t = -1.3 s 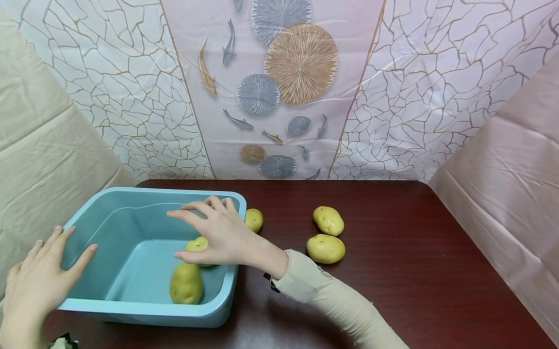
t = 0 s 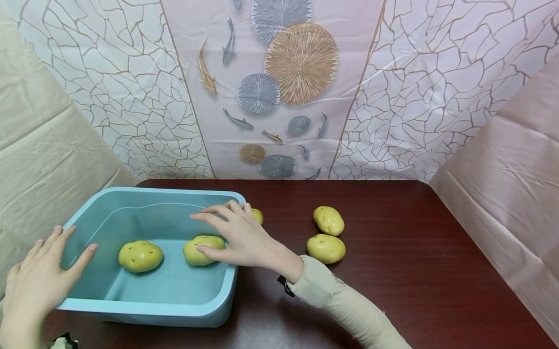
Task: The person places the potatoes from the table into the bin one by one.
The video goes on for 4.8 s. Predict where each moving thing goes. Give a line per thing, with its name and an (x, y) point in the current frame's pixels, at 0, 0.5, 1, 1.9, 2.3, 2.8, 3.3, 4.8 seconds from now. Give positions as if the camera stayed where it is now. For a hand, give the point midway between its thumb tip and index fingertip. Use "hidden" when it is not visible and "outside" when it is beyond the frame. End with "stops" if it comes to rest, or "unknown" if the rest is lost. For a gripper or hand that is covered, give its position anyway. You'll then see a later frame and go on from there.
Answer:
right hand: (201, 231) (212, 230) (227, 227) (246, 216) (252, 211) (257, 211) (260, 212) (253, 223)

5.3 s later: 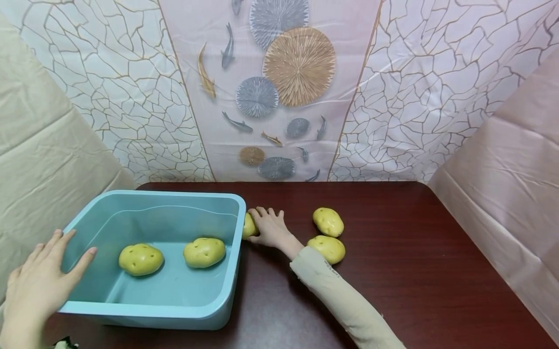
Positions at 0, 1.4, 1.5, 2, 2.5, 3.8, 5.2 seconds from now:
yellow potato: (250, 226) (258, 228) (258, 228) (259, 228) (259, 228) (265, 226) (270, 229)
right hand: (254, 223) (261, 227) (261, 227) (261, 227) (261, 227) (266, 226) (271, 228)

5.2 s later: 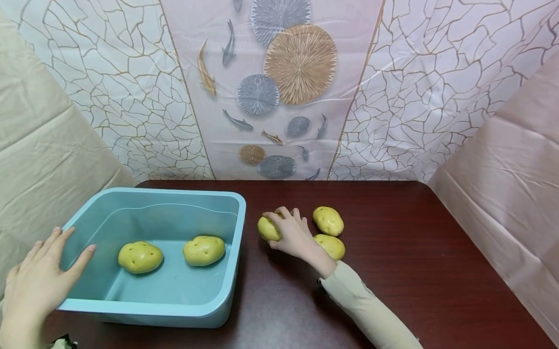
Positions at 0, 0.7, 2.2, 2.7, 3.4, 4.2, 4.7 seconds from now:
yellow potato: (271, 228) (273, 233) (272, 233) (266, 230) (251, 226) (231, 229) (219, 234)
right hand: (271, 227) (272, 231) (270, 232) (264, 229) (248, 227) (229, 231) (217, 236)

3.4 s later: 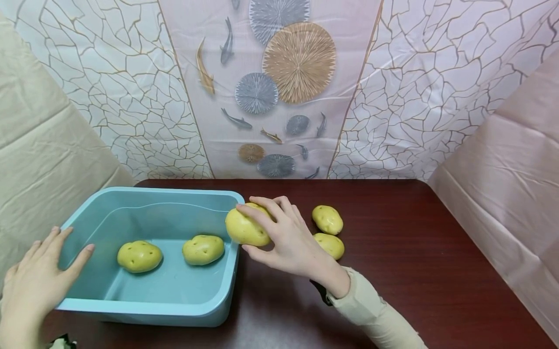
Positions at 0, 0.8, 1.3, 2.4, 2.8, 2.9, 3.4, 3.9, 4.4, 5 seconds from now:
yellow potato: (250, 225) (230, 228) (218, 233) (196, 237) (190, 239) (188, 239) (185, 239) (182, 237) (179, 236) (154, 292)
right hand: (247, 227) (228, 230) (216, 235) (196, 240) (190, 243) (188, 243) (184, 243) (180, 241) (178, 237) (183, 229)

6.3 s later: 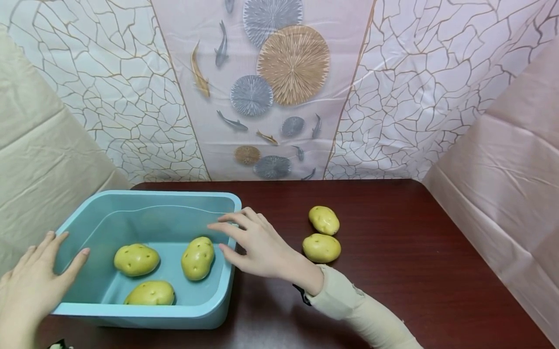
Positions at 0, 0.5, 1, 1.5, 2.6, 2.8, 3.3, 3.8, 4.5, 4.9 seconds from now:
right hand: (221, 236) (241, 239) (259, 246) (277, 250) (310, 246) (315, 243) (319, 240) (319, 241) (314, 241) (311, 243)

